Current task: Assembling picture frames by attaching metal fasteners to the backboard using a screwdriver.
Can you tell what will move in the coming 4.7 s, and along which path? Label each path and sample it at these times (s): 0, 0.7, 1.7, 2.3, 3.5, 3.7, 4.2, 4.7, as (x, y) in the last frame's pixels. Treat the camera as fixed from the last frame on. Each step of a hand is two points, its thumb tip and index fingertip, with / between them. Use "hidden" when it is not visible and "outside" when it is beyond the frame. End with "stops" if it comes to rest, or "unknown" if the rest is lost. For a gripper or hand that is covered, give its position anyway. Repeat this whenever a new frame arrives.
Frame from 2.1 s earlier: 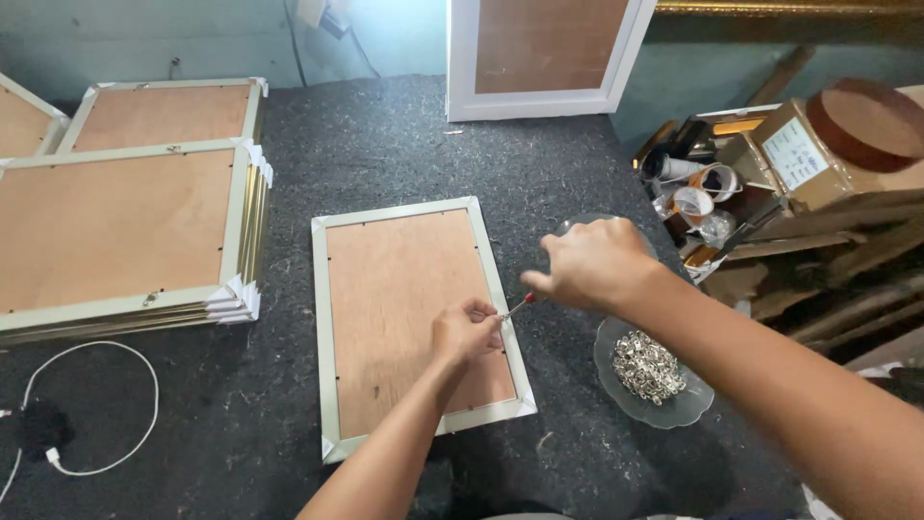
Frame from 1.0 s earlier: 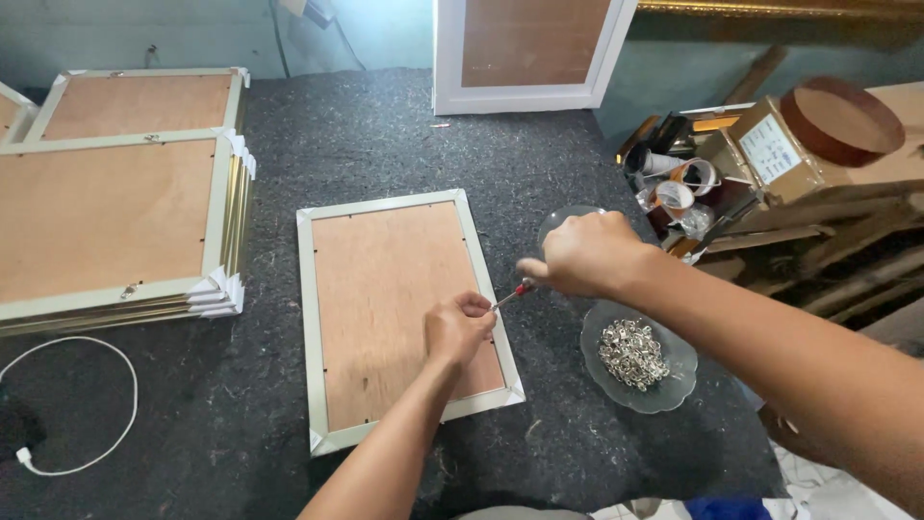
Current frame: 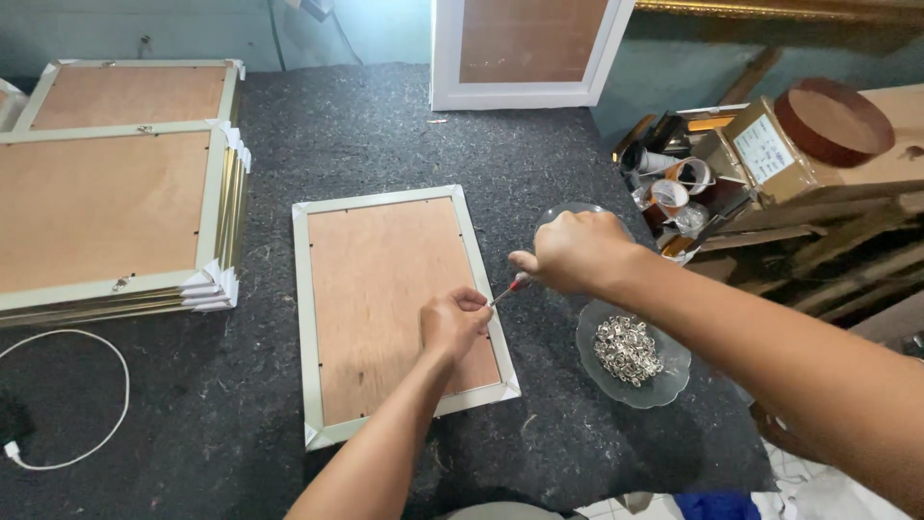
right hand: (519, 256)/(550, 259) (543, 277)/(527, 290) (538, 278)/(518, 295) (523, 276)/(507, 280) (526, 245)/(533, 252) (541, 261)/(522, 270) (544, 257)/(542, 263) (521, 259)/(518, 263)

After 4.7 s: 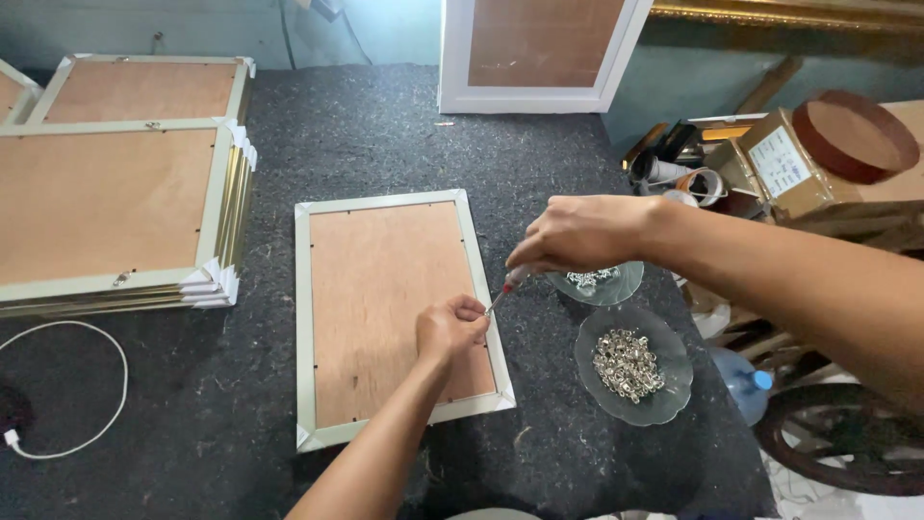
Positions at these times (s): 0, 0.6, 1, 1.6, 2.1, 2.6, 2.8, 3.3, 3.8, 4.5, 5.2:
right hand: (519, 271)/(516, 275) (510, 260)/(518, 266) (517, 267)/(516, 271) (504, 262)/(520, 269) (509, 261)/(519, 271) (511, 274)/(518, 273) (520, 258)/(538, 252) (506, 257)/(531, 259) (516, 252)/(535, 266) (521, 270)/(539, 278) (514, 280)/(520, 260)

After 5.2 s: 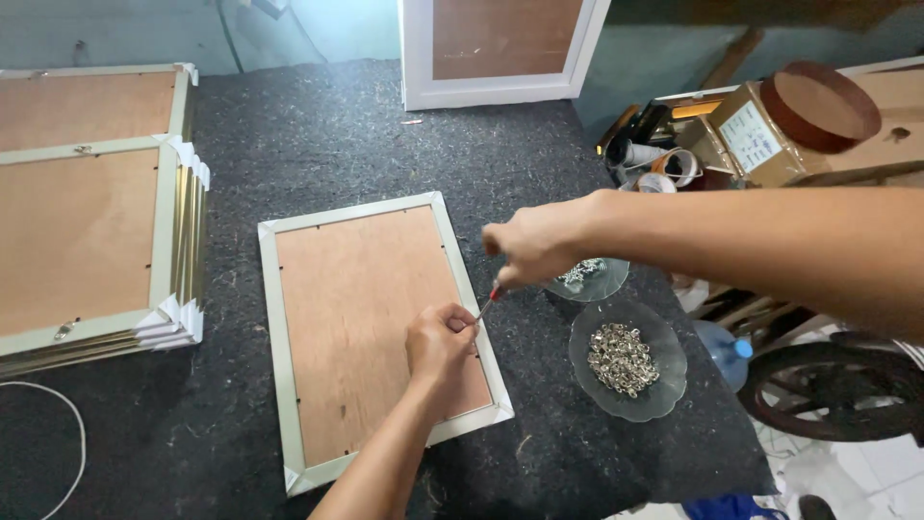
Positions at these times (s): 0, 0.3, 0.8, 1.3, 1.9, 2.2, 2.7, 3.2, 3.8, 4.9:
screwdriver with clear and red handle: (495, 292) (492, 299) (493, 306) (519, 333) (506, 358) stops
small metal ring hanger: hidden hidden hidden hidden hidden hidden hidden (636, 310) hidden (524, 382)
left hand: (472, 332)/(476, 322) (470, 335)/(476, 327) (474, 332)/(475, 326) (476, 331)/(473, 316) (492, 468)/(488, 447) (513, 438)/(508, 423) (622, 357)/(622, 345) (629, 311)/(635, 316) (596, 319)/(594, 318) (516, 387)/(522, 383)
right hand: (499, 282)/(503, 259) (508, 284)/(493, 295) (515, 295)/(503, 304) (548, 344)/(554, 366) (573, 410)/(566, 387) (628, 362)/(622, 346) (641, 349)/(631, 335) (645, 309)/(626, 291) (587, 266)/(598, 262) (577, 305)/(572, 297)

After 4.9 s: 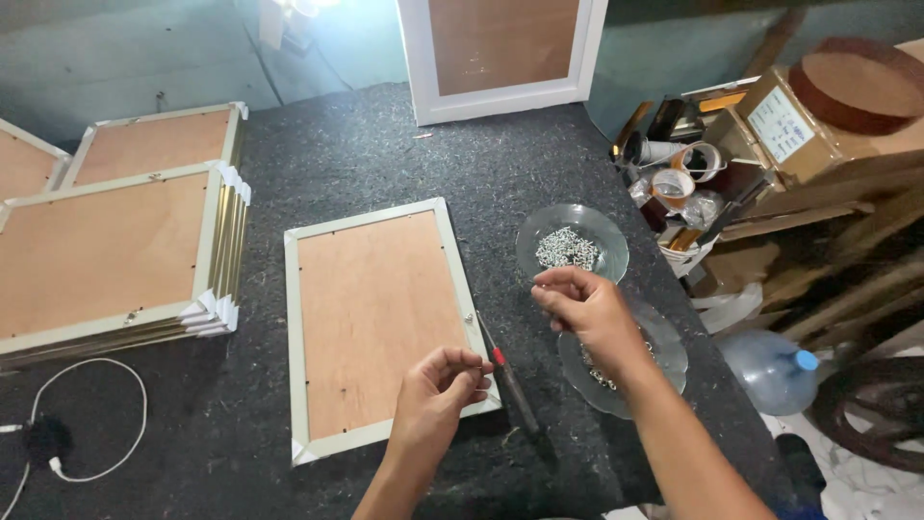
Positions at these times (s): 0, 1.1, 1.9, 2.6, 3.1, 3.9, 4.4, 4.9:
screwdriver with clear and red handle: (498, 357) hidden hidden (503, 355) (479, 357) (378, 387) stops
small metal ring hanger: (484, 365) (409, 352) (414, 360) (314, 349) (328, 363) stops
small silver screw: (536, 286) (427, 360) (423, 357) (317, 347) (331, 361) stops
left hand: (476, 369)/(481, 366) (409, 359)/(410, 357) (413, 367)/(414, 373) (311, 357)/(309, 357) (329, 369)/(327, 374) (319, 368)/(319, 362) stops
right hand: (534, 293)/(531, 286) (430, 366)/(429, 349) (426, 363)/(431, 352) (507, 417)/(500, 360) (456, 411)/(470, 372) (389, 416)/(364, 391) (380, 420)/(357, 397) (388, 412)/(363, 397)

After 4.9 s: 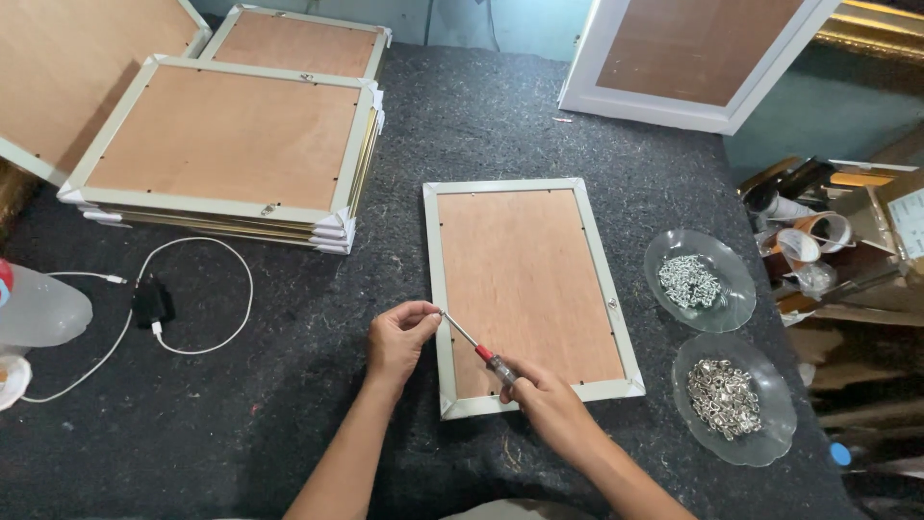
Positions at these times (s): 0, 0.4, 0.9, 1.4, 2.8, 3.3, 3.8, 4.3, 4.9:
screwdriver with clear and red handle: (485, 354) (487, 353) (483, 337) (460, 301) (444, 300) (454, 296) (456, 297) (503, 328) (493, 317)
left hand: (439, 317)/(438, 312) (439, 318)/(440, 313) (436, 316)/(437, 311) (437, 317)/(436, 309) (446, 349)/(435, 330) (448, 352)/(445, 331) (442, 332)/(427, 319) (442, 327)/(440, 319) (440, 326)/(441, 319)
right hand: (520, 382)/(486, 360) (516, 388)/(494, 357) (528, 375)/(498, 341) (479, 294)/(467, 292) (444, 292)/(454, 282) (462, 282)/(457, 284) (480, 297)/(486, 324) (522, 332)/(514, 323) (507, 313)/(504, 312)

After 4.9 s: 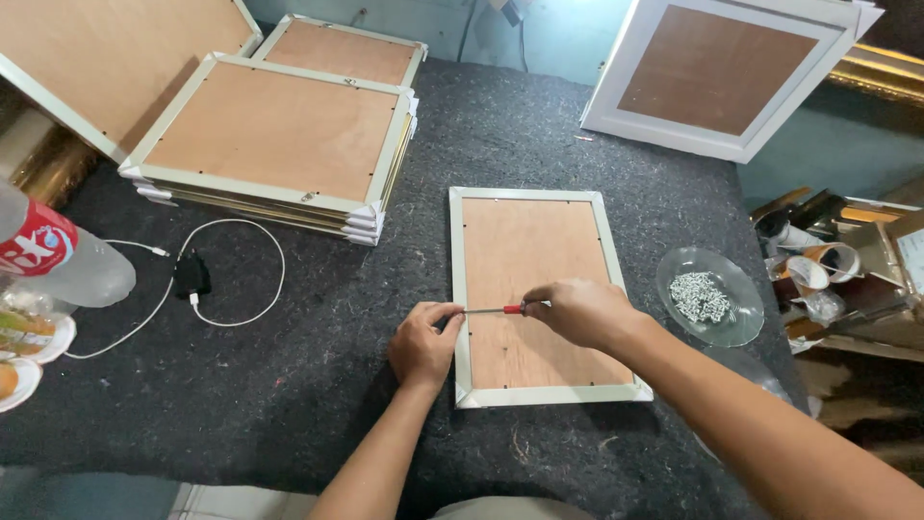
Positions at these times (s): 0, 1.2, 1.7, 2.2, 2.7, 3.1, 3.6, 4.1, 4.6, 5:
screwdriver with clear and red handle: (513, 309) (477, 298) (476, 293) (477, 289) (478, 286) (479, 290) (474, 287) (473, 284) stops
left hand: (460, 317)/(461, 311) (457, 319)/(459, 311) (461, 322)/(454, 310) (462, 329)/(454, 312) (465, 343)/(463, 323) stops
right hand: (527, 305)/(523, 306) (478, 285)/(503, 288) (471, 280)/(499, 279) (472, 257)/(498, 268) (475, 252)/(503, 260) (466, 267)/(494, 280) (469, 268)/(491, 266) (475, 266)/(487, 268) (458, 280)/(471, 276) (476, 263)/(484, 268)

